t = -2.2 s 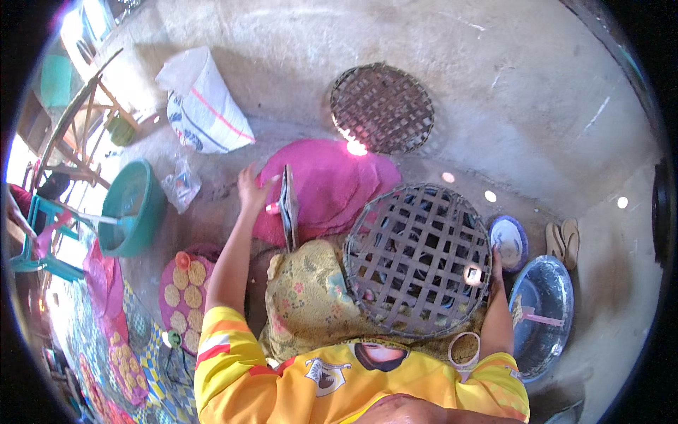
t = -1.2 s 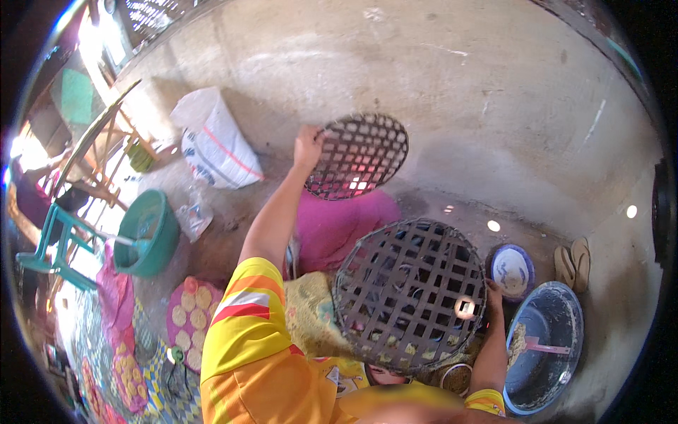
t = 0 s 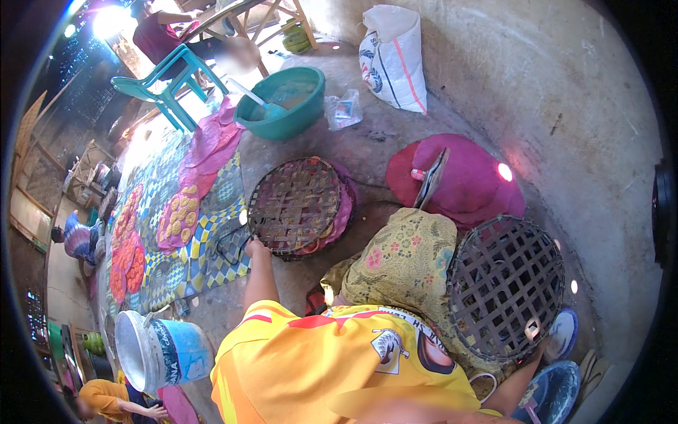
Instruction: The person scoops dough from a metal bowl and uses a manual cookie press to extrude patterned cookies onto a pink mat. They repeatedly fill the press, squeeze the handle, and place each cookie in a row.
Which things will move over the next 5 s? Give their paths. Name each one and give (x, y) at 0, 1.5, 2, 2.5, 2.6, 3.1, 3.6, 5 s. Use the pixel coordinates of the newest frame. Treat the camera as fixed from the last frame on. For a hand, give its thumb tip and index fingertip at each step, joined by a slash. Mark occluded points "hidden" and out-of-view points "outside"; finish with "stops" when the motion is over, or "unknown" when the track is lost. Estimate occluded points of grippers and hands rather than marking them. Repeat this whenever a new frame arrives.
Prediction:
brown woven bamboo tray: (296, 206) (310, 199) stops
dark gray lattice bamboo tray: (505, 287) (488, 297) (481, 297) (483, 290) (482, 291) (482, 282) (493, 273) (506, 288)
round pink mesh mat: (468, 175) (469, 181) (469, 179) (476, 183) (465, 161) (538, 155) (515, 279) (511, 289)
white plastic ring mold: (482, 387) (482, 387) (482, 387) (482, 387) (482, 387) (482, 387) (482, 387) (519, 356)
press handle with red barrel: (427, 177) (427, 177) (427, 177) (427, 177) (427, 177) (427, 177) (427, 177) (411, 164)
wooden press handle with white plunger: (435, 180) (435, 180) (435, 180) (435, 180) (435, 180) (435, 180) (435, 180) (405, 158)
left hand: (254, 235)/(250, 237) (451, 204)/(459, 196) (456, 198)/(456, 193) (446, 157)/(452, 146) (451, 149)/(457, 142) (545, 169)/(563, 169) (474, 336)/(488, 341) (405, 185)/(389, 176)
right hand: (540, 324)/(540, 320) (534, 333)/(535, 330) (527, 330)/(530, 325) (528, 327)/(532, 322) (527, 328)/(531, 324) (530, 322)/(532, 319) (555, 318)/(555, 315) (528, 365)/(531, 363)

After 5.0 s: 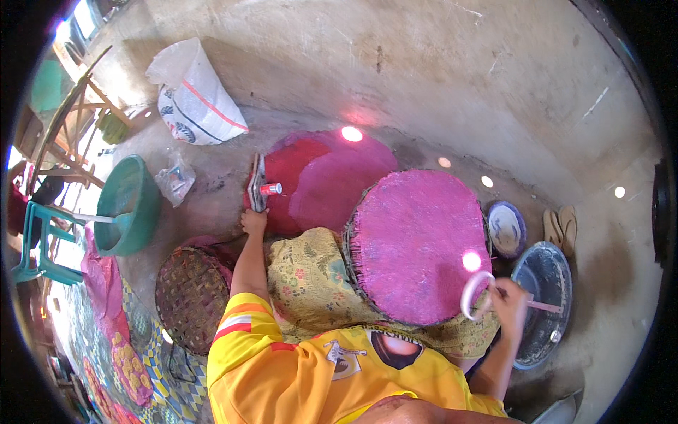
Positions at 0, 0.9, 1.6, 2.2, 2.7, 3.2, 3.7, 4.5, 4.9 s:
white plastic ring mold: (478, 296) (390, 257) stops
press handle with red barrel: (261, 188) (354, 185) (447, 243) (421, 254) (424, 243) (420, 168) (249, 149) (192, 182) (232, 165)
wooden press handle with white plunger: (253, 185) (382, 201) (508, 305) (508, 264) (522, 259) (500, 295) (432, 321) (314, 262) (345, 258)
left hand: (268, 211)/(250, 212) (359, 268)/(364, 249) (443, 262)/(456, 240) (441, 256)/(458, 223) (422, 254)/(419, 240) (468, 187)/(473, 177) (281, 175)/(301, 160) (203, 208)/(219, 200) (251, 185)/(267, 175)
right hand: (493, 291)/(495, 287) (442, 218)/(431, 206) (508, 217)/(490, 202) (457, 280)/(478, 263) (490, 278)/(476, 275) (468, 274)/(443, 301) (420, 326)/(427, 309) (522, 305)/(524, 302) (489, 333)/(490, 325)

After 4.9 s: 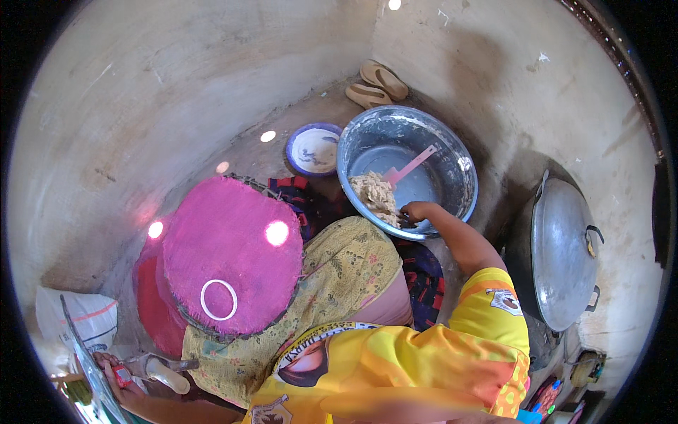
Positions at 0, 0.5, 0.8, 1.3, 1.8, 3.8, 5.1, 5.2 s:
press handle with red barrel: (95, 371) (85, 347) (82, 339) (82, 346) (81, 347) (170, 271) (136, 263) (161, 243)
wooden press handle with white plunger: (157, 367) (151, 362) (150, 359) (152, 365) (150, 364) (158, 332) (169, 321) (186, 307)
flat wooden spatula stick: (407, 217) (426, 186) (440, 198) (428, 207) (431, 201) (150, 328) (136, 285) (103, 274)
left hand: (107, 372)/(105, 360) (109, 330)/(110, 320) (120, 317)/(123, 309) (140, 325)/(143, 318) (129, 314)/(133, 307) (147, 262)/(148, 251) (121, 247)/(128, 238) (150, 238)/(140, 227)
right hand: (407, 226)/(402, 218) (443, 195)/(442, 190) (438, 202)/(441, 201) (412, 214)/(417, 214) (409, 210)/(418, 208) (196, 264)/(191, 252) (212, 227)/(195, 214) (193, 240)/(164, 224)

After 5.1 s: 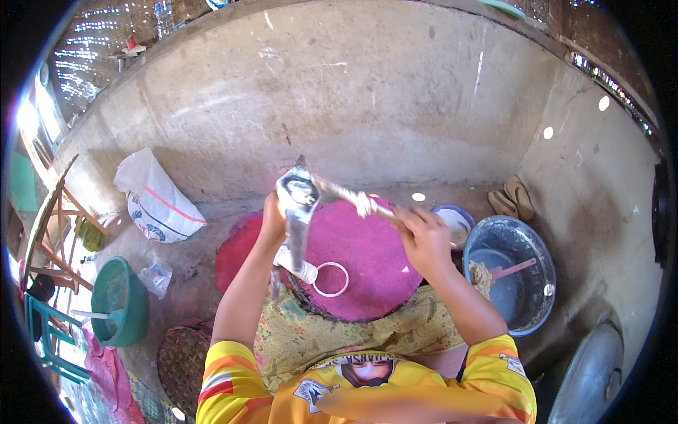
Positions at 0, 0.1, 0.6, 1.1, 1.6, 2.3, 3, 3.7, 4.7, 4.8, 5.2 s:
press handle with red barrel: (298, 207) (331, 210) (302, 197) (312, 205) (319, 221) (317, 206) (342, 235) (366, 241) (339, 274) (337, 273) (352, 268)
wooden press handle with white plunger: (285, 263) (310, 264) (291, 249) (286, 256) (262, 251) (375, 295) (403, 260) (406, 253) (357, 258) (352, 258) (365, 253)
flat wooden spatula stick: (373, 207) (345, 184) (363, 219) (374, 220) (390, 229) (393, 252) stops
left hand: (298, 187)/(304, 187) (328, 199)/(322, 188) (305, 185)/(302, 176) (316, 195)/(318, 186) (316, 211)/(309, 199) (342, 221)/(348, 215) (340, 251)/(338, 240) (353, 268)/(353, 253) (346, 286)/(372, 289) (344, 283)/(370, 288) (365, 277)/(383, 283)
right hand: (398, 222)/(396, 206) (374, 222)/(366, 197) (384, 250)/(378, 236) (400, 239)/(394, 242) (401, 240)/(395, 227) (379, 260)/(357, 264) (401, 230)/(422, 193) (398, 177)/(371, 153) (314, 213)/(331, 227) (308, 208)/(324, 224) (322, 202)/(339, 220)

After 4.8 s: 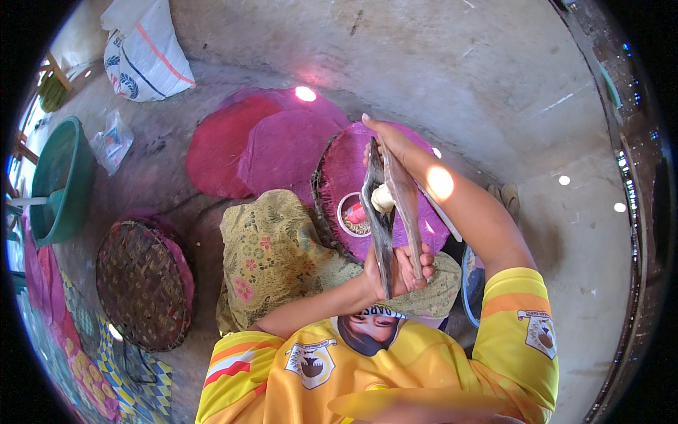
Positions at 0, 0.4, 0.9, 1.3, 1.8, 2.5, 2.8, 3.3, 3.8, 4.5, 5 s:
white plastic ring mold: (357, 214) (357, 214) (357, 214) (357, 214) (356, 214) (359, 213) (357, 212) (356, 214) (391, 224) (390, 238) (390, 238)
press handle with red barrel: (374, 208) (391, 208) (387, 212) (382, 217) (406, 201) (475, 231) (469, 234) (473, 243) (473, 248) (427, 249) (410, 250)
wooden press handle with white plunger: (400, 199) (413, 199) (409, 204) (404, 195) (435, 202) (500, 249) (493, 250) (495, 261) (496, 266) (448, 249) (427, 239)
left hand: (383, 224)/(424, 247) (401, 224)/(430, 243) (396, 232)/(423, 256) (400, 240)/(411, 266) (417, 238)/(439, 279) (452, 256)/(468, 312) (447, 257)/(464, 312) (448, 262)/(459, 317) (447, 267)/(455, 321) (437, 273)/(443, 302) (433, 271)/(435, 284)
right hand: (364, 116)/(365, 141) (381, 118)/(388, 145) (379, 120)/(384, 147) (391, 175)/(372, 178) (366, 232)/(362, 208) (356, 242)/(380, 182) (356, 242)/(375, 182) (356, 241)/(375, 183) (383, 251)/(410, 199) (449, 181)/(438, 166) (395, 181)/(401, 182)

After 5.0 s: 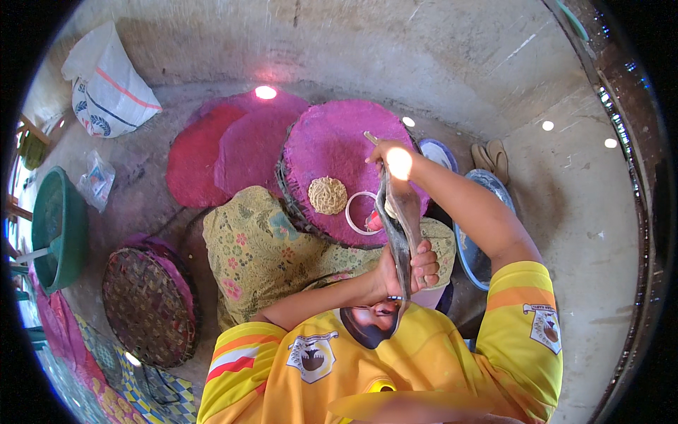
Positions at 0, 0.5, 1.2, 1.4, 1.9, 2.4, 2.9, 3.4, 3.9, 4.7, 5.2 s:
dark gray lattice bamboo tray: (352, 176) (352, 176) (352, 176) (352, 176) (352, 176) (352, 176) (354, 173) (359, 160) (383, 157) stops
round pink mesh mat: (355, 173) (355, 173) (355, 173) (355, 173) (355, 173) (355, 173) (356, 170) (360, 156) (386, 154) stops
press handle with red barrel: (389, 220) (387, 209) (249, 167) (238, 155) (271, 161) (420, 226) (471, 235) (461, 235) (356, 149) (370, 218) (337, 127)
wooden press handle with white plunger: (405, 207) (403, 197) (257, 143) (243, 140) (278, 140) (435, 232) (480, 246) (470, 245) (373, 138) (408, 178) (386, 209)
left hand: (414, 237)/(418, 250) (410, 226)/(412, 249) (295, 186)/(288, 209) (283, 188)/(274, 210) (321, 198)/(309, 223) (391, 244)/(395, 272) (304, 225)/(310, 222) (312, 164)/(286, 144) (374, 158)/(363, 140) (369, 222)/(374, 196) (371, 134)/(372, 112)
right hand: (364, 156)/(370, 155) (374, 117)/(371, 127) (486, 280)/(501, 209) (521, 334)/(543, 306) (489, 316)/(511, 323) (516, 231)/(480, 181) (528, 229)/(500, 212) (495, 211)/(482, 210) (409, 199)/(423, 165) (415, 228)/(419, 214) (400, 214)/(379, 248)

